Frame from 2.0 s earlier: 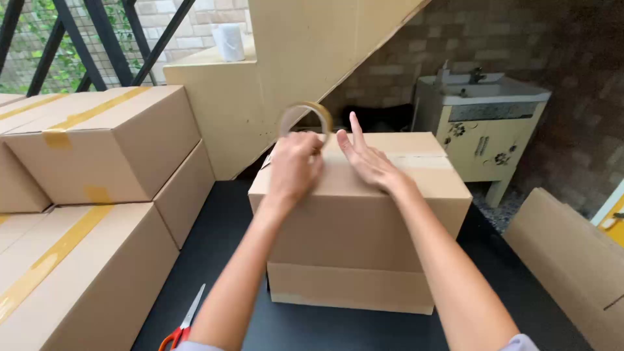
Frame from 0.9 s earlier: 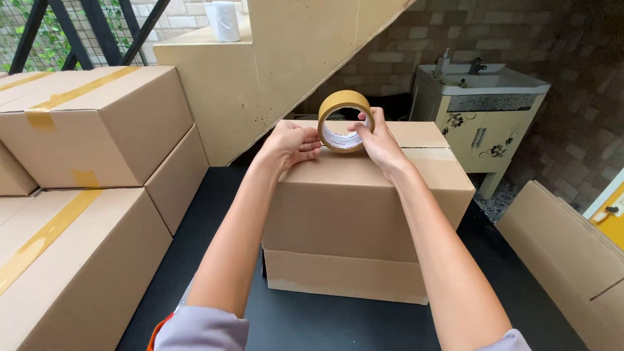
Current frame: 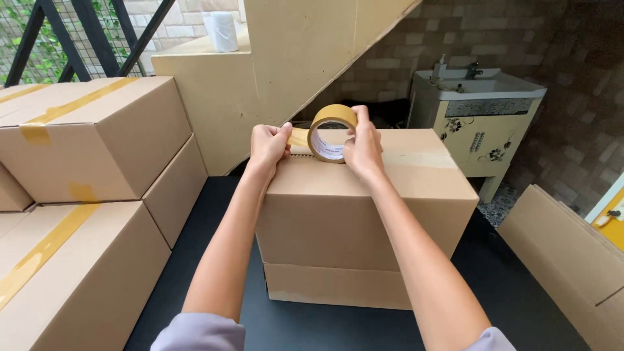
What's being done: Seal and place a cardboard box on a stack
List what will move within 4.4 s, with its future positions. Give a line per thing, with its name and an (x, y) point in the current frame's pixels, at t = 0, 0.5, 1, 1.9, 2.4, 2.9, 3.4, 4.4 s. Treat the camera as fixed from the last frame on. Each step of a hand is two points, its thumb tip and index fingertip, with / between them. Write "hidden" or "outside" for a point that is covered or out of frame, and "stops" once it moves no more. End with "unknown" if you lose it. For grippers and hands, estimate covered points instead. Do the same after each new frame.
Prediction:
roll of brown packing tape: (333, 134) (324, 133) (325, 136) (316, 138) (318, 135) (318, 135) (320, 134) (325, 135)
left hand: (289, 126)/(291, 137) (261, 133)/(264, 144) (258, 139)/(256, 144) (252, 148)/(248, 154) (267, 161)/(264, 171) (260, 132)/(280, 149) (258, 143)/(295, 170) (306, 126)/(282, 113)
right hand: (355, 141)/(348, 114) (340, 143)/(337, 115) (344, 134)/(336, 101) (337, 137)/(328, 113) (339, 142)/(339, 122) (339, 143)/(340, 126) (348, 148)/(343, 131) (349, 146)/(343, 121)

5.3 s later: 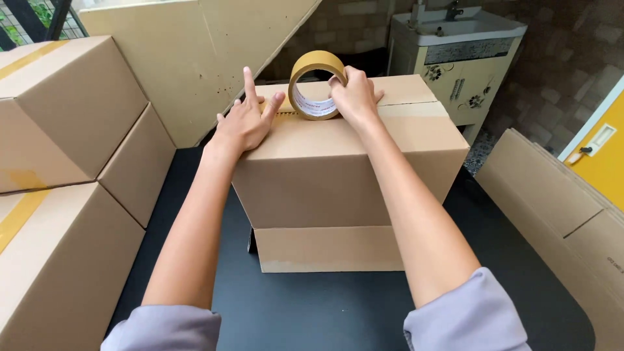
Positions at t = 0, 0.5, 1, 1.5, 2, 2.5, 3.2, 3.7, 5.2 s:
brown cardboard box: (349, 174) (350, 172) (349, 171) (353, 172) (333, 171) (325, 175) (322, 180) (323, 184) (317, 188)
roll of brown packing tape: (318, 86) (322, 88) (324, 91) (333, 90) (310, 92) (302, 112) (307, 136) (306, 139) (306, 134)
left hand: (283, 92)/(246, 66) (286, 96)/(253, 76) (281, 83)/(257, 83) (280, 83)/(263, 83) (260, 84)/(243, 86) (255, 110)/(237, 101) (258, 124)/(254, 119) (270, 115)/(272, 105) (244, 136)/(231, 131)
right hand: (335, 79)/(333, 88) (347, 87)/(327, 64) (342, 90)/(335, 65) (334, 96)/(381, 84) (327, 95)/(358, 94) (318, 118)/(347, 107) (321, 145)/(351, 123) (322, 149)/(355, 125) (323, 143)/(347, 129)

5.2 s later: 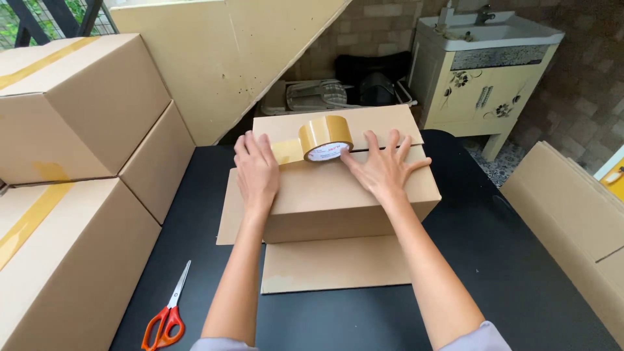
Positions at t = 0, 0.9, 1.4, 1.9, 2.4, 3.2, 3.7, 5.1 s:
brown cardboard box: (333, 195) (337, 209) (337, 207) (336, 208) (338, 210) (337, 207) (340, 210) (345, 207)
roll of brown packing tape: (326, 138) (312, 146) (318, 143) (351, 142) (361, 143) (402, 140) (405, 140) (438, 168)
left hand: (263, 138)/(250, 132) (270, 149)/(268, 153) (275, 149)/(275, 151) (279, 154)/(274, 152) (282, 157)/(274, 152) stops
right hand: (342, 149)/(367, 135) (315, 157)/(362, 108) (336, 146)/(327, 116) (371, 138)/(349, 114) (372, 137)/(359, 115) (412, 133)/(396, 112) (416, 130)/(407, 110) (445, 162)/(428, 149)

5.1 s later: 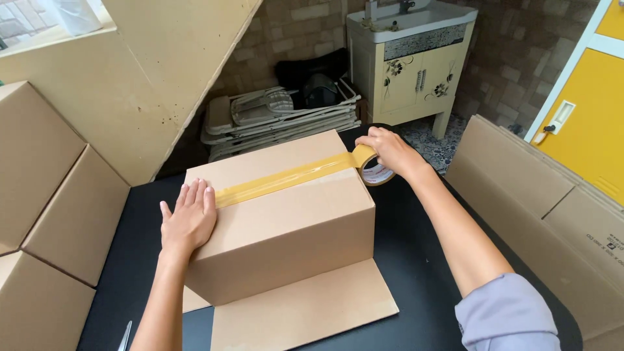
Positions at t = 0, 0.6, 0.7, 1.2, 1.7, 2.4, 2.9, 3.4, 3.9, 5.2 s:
roll of brown packing tape: (373, 164) (373, 172) (373, 173) (377, 178) (380, 182) (374, 180) (374, 180) (374, 180) hidden (380, 164)
red-handled scissors: (125, 339) (125, 339) (125, 339) (125, 339) (125, 339) (125, 339) outside outside (351, 200) (376, 171)
left hand: (209, 189)/(203, 183) (209, 189)/(203, 183) (209, 189)/(203, 183) (211, 187)/(204, 181) (211, 188)/(204, 182) (169, 192)/(172, 184) outside outside (365, 229)/(360, 226) (403, 176)/(396, 170)
right hand: (380, 156)/(361, 146) (370, 165)/(360, 157) (370, 167)/(359, 158) (374, 179)/(360, 159) (373, 177)/(359, 165) (394, 165)/(369, 135) (199, 343)/(180, 335) outside/(173, 337) (399, 185)/(354, 172) (388, 161)/(394, 153)

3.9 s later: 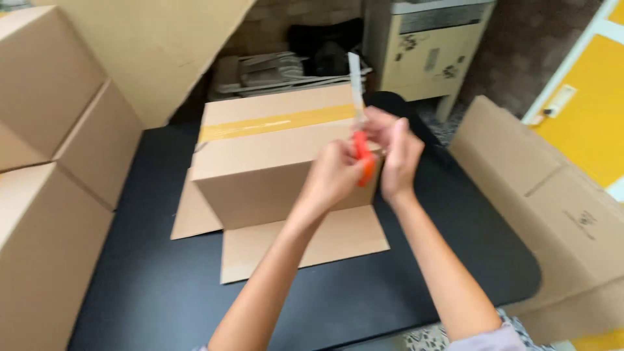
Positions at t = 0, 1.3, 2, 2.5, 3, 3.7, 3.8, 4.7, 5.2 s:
roll of brown packing tape: hidden (385, 121) (395, 137) (309, 67) (122, 208) (160, 241) (153, 246) (141, 255) (141, 255)
red-handled scissors: (360, 132) (386, 121) (412, 139) (250, 113) (107, 273) (135, 288) (135, 281) (114, 307) (114, 307)
left hand: (368, 164)/(364, 163) (405, 132)/(400, 128) (422, 155)/(411, 157) (270, 143)/(258, 149) (127, 280)/(112, 285) (129, 305)/(135, 306) (126, 305)/(130, 304) (316, 110)/(299, 108) (316, 111)/(300, 110)
right hand: (404, 122)/(364, 112) (393, 120)/(399, 112) (416, 124)/(424, 116) (308, 77)/(312, 55) (137, 226)/(133, 227) (154, 262)/(151, 267) (147, 262)/(140, 260) (368, 94)/(363, 119) (365, 121)/(363, 130)

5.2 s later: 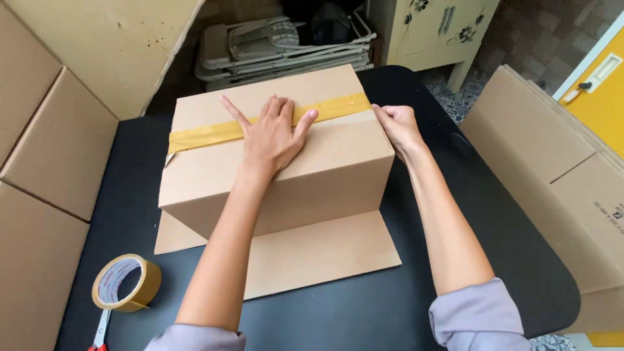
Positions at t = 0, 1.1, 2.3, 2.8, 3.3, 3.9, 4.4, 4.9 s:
left hand: (315, 108)/(295, 103) (367, 98)/(368, 78) (234, 117)/(233, 103) (192, 123)/(188, 109) (185, 117)/(182, 113) (185, 118)/(183, 116) (270, 92)/(260, 78) (270, 87)/(261, 77)
right hand: (374, 109)/(371, 119) (386, 63)/(359, 71) (333, 97)/(339, 92) (333, 97)/(338, 94) (332, 93)/(338, 98) (326, 95)/(333, 91) (270, 132)/(265, 102) (240, 170)/(264, 123)

